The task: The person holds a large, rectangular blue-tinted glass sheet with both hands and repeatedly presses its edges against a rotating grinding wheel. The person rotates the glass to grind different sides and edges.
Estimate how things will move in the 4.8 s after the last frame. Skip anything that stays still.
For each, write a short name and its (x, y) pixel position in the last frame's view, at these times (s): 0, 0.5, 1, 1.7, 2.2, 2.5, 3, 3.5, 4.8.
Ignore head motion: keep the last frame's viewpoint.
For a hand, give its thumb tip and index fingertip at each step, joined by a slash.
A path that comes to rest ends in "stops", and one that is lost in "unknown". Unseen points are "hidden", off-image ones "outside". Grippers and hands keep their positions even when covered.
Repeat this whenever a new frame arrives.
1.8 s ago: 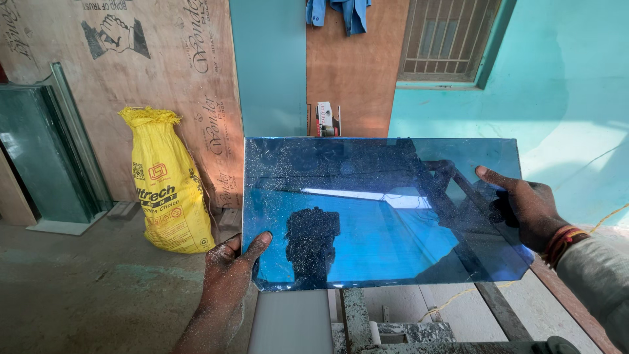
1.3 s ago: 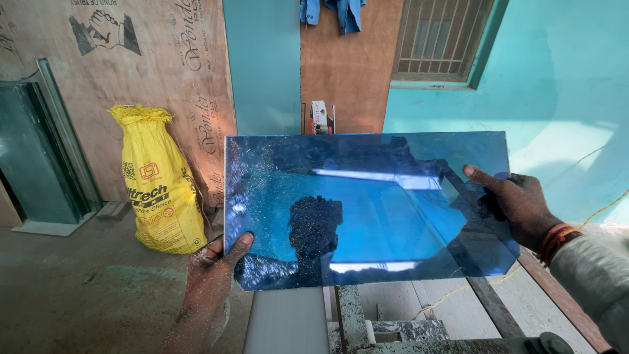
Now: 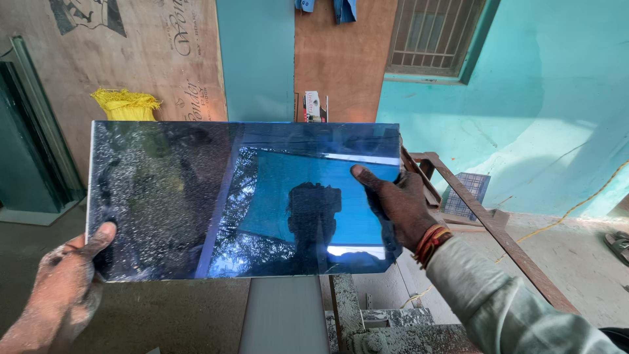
blue-tinted glass sheet: (248, 199) (185, 208) (172, 207) (175, 208) (231, 207) (288, 211) (358, 214) (374, 206) (362, 196)
left hand: (102, 235)/(108, 240) (31, 271)/(39, 261) (15, 275)/(26, 251) (25, 250)/(30, 245) (80, 233)/(87, 237) (154, 233)/(156, 231) (238, 241)/(239, 240) (249, 239)/(251, 242) (231, 238)/(231, 234)
right hand: (356, 175)/(363, 179) (302, 177)/(313, 186) (289, 180)/(303, 193) (299, 184)/(306, 189) (345, 188)/(354, 200) (392, 193)/(401, 207) (457, 193)/(474, 212) (474, 181)/(490, 202) (482, 171)/(496, 191)

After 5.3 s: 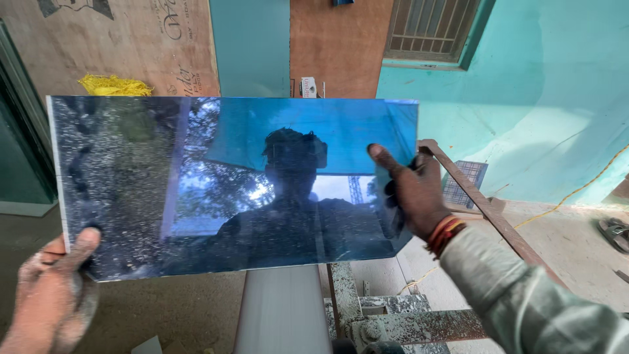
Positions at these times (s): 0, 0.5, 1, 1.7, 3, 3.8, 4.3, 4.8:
blue-tinted glass sheet: (241, 183) (155, 196) (122, 208) (301, 201) (274, 106) (240, 123) (241, 138) (238, 137)
left hand: (90, 241)/(97, 241) (16, 255)/(26, 250) outside/(6, 251) (160, 237)/(165, 239) (242, 134)/(256, 133) (234, 206)/(225, 205) (258, 222)/(245, 225) (252, 227)/(238, 232)
right hand: (375, 150)/(388, 166) (299, 154)/(308, 167) (275, 158)/(283, 164) (411, 173)/(425, 193) (414, 165)/(400, 190) (358, 154)/(336, 164) (353, 153)/(343, 157) (348, 161)/(342, 163)

